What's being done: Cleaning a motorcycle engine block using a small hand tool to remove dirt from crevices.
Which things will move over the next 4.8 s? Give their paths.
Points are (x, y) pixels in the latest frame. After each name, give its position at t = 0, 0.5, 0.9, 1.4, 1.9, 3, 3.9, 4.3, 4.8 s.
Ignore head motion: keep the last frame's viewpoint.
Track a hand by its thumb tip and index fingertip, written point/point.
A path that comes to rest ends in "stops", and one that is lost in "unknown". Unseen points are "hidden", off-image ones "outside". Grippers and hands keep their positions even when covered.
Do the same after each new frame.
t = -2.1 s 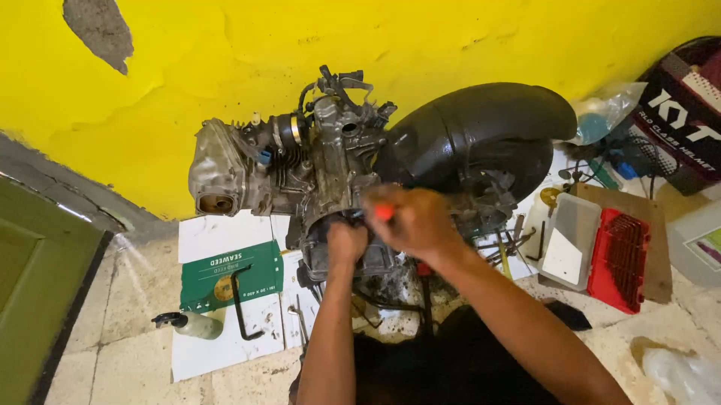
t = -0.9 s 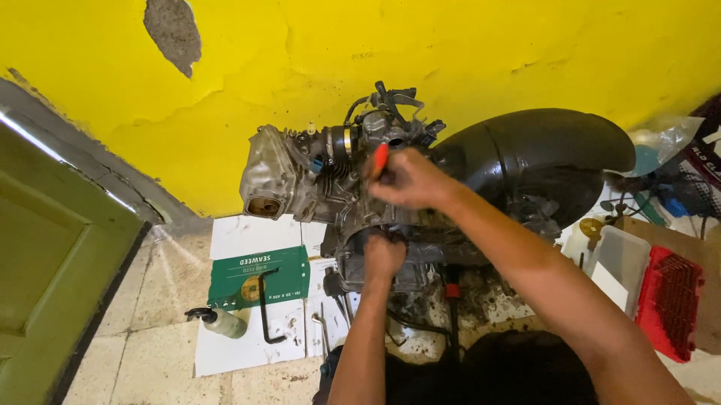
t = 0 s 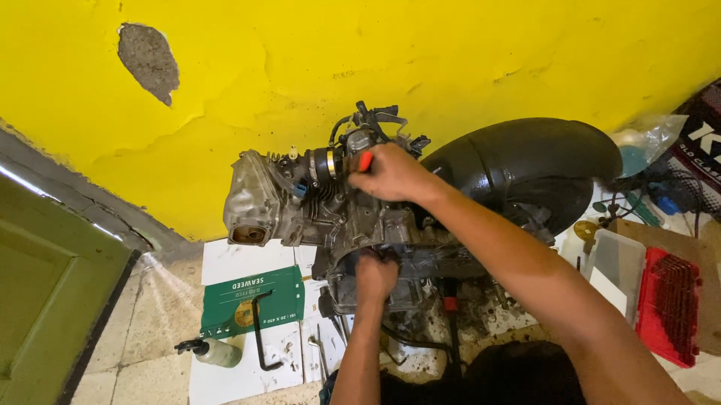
paintbrush with orange-tipped handle: (362, 164) (354, 149) (354, 145) (356, 141) (358, 146) (391, 156) (404, 172) stops
right hand: (353, 187)/(367, 189) (352, 171)/(379, 178) (343, 172)/(381, 175) (344, 164)/(373, 170) (347, 170)/(370, 175) (381, 171)/(394, 171) (389, 187)/(394, 184) (387, 192)/(392, 186) (387, 188)/(401, 186)

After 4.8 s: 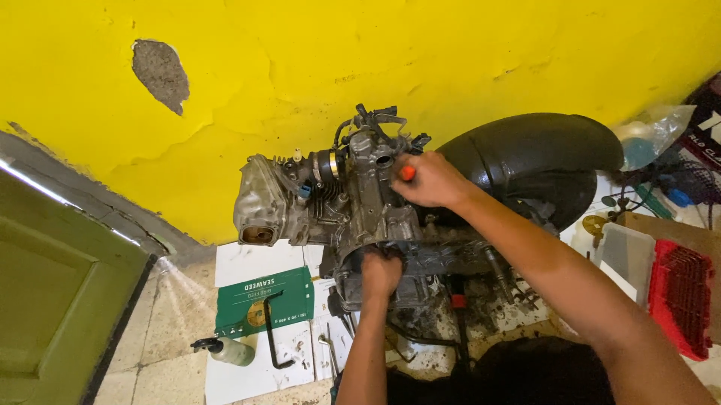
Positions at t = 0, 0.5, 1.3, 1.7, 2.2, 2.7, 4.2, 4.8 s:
paintbrush with orange-tipped handle: (404, 172) (411, 165) (353, 191) (365, 185) (351, 204) (355, 191) (361, 185) (344, 197)
left hand: (396, 257)/(383, 256) (396, 258)/(385, 258) (393, 251)/(398, 262) (395, 248)/(394, 256) (396, 246)/(401, 259) (394, 250)/(395, 258) (400, 255)/(399, 261) (407, 247)/(401, 250)
right hand: (392, 185)/(406, 182) (399, 178)/(409, 182) (336, 200)/(335, 196) (346, 193)/(346, 188) (334, 214)/(332, 208) (337, 202)/(339, 196) (350, 209)/(351, 191) (333, 212)/(361, 225)

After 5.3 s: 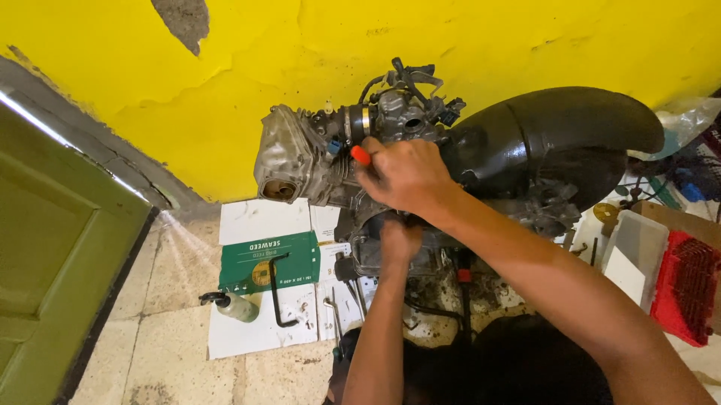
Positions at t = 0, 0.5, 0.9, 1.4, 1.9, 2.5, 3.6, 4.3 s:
paintbrush with orange-tipped handle: (362, 158) (401, 163) (406, 139) (419, 166) (406, 133) (407, 146) (414, 156) (388, 194)
left hand: (410, 217)/(413, 231) (410, 225)/(409, 234) (408, 226)/(410, 237) (413, 227)/(413, 238) (412, 226)/(410, 238) (416, 223)/(412, 230) (403, 222)/(401, 229) (386, 238)/(382, 243)
right hand: (360, 169)/(379, 163) (392, 192)/(396, 186) (395, 161)/(398, 150) (400, 190)/(399, 179) (386, 149)/(389, 146) (390, 162)/(391, 151) (390, 159)/(392, 157) (368, 192)/(369, 192)

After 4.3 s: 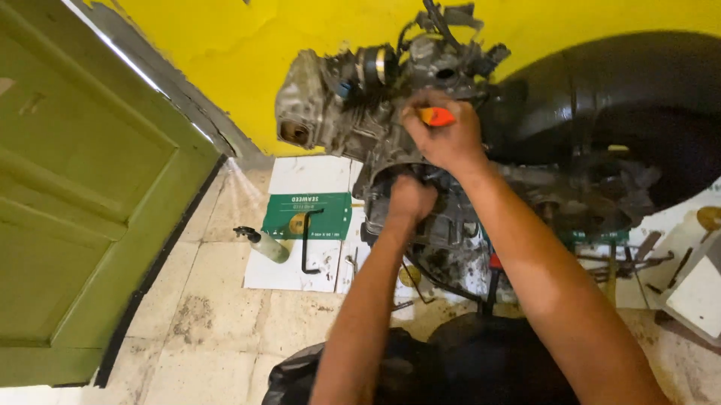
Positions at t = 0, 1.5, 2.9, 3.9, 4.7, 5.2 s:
paintbrush with orange-tipped handle: (430, 116) (312, 178) (337, 174) (356, 159) (316, 180) (311, 193)
left hand: (422, 187)/(417, 193) (355, 207)/(344, 199) (370, 210)/(358, 201) stops
right hand: (408, 113)/(408, 114) (352, 190)/(353, 189) (366, 188)/(373, 199) (387, 170)/(409, 159) (374, 179)/(383, 171) (365, 190)/(368, 189)

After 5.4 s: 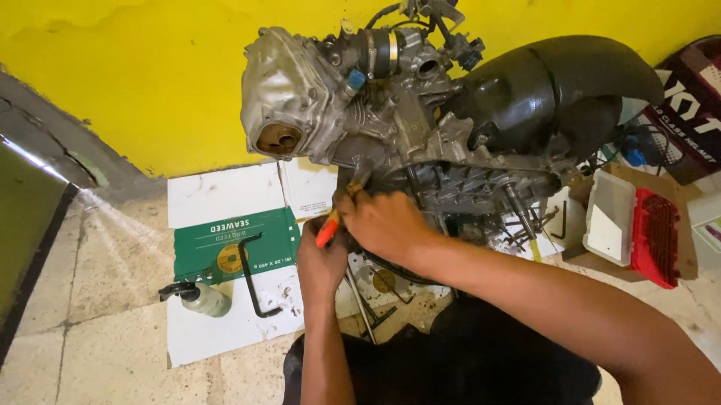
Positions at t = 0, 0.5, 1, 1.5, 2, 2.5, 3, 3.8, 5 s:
paintbrush with orange-tipped handle: (341, 209) (327, 193) (342, 203) (501, 298) (467, 279) stops
left hand: (341, 227)/(329, 222) (338, 227)/(326, 225) (335, 225)/(320, 222) (291, 222)/(271, 222) (274, 228)/(263, 222) (353, 220)/(341, 211) (407, 247)/(404, 233) (367, 186)/(365, 183) (377, 179)/(374, 183)
right hand: (355, 205)/(357, 199) (355, 177)/(356, 180) (354, 186)/(357, 181) (427, 313)/(428, 303) (475, 289)/(482, 292) (508, 283)/(519, 283) (412, 249)/(408, 229) (442, 136)/(441, 120) (424, 142)/(434, 126)

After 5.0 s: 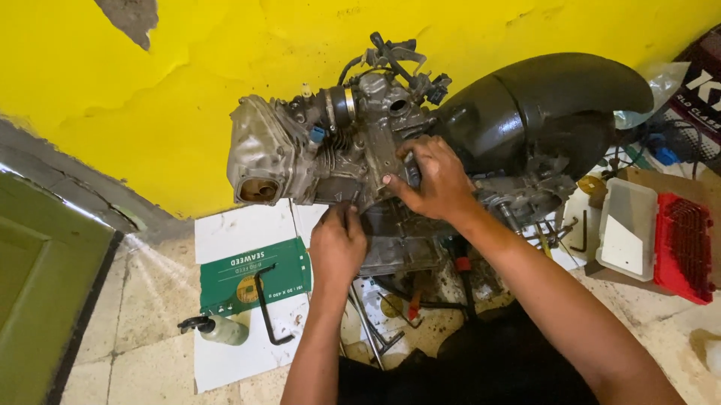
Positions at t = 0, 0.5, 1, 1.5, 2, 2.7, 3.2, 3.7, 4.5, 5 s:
left hand: (353, 209)/(354, 211) (349, 208)/(347, 210) (358, 214)/(351, 219) (361, 215)/(355, 223) (355, 213)/(348, 218) (358, 209)/(349, 220) (352, 223)/(342, 230) (353, 219)/(343, 226) stops

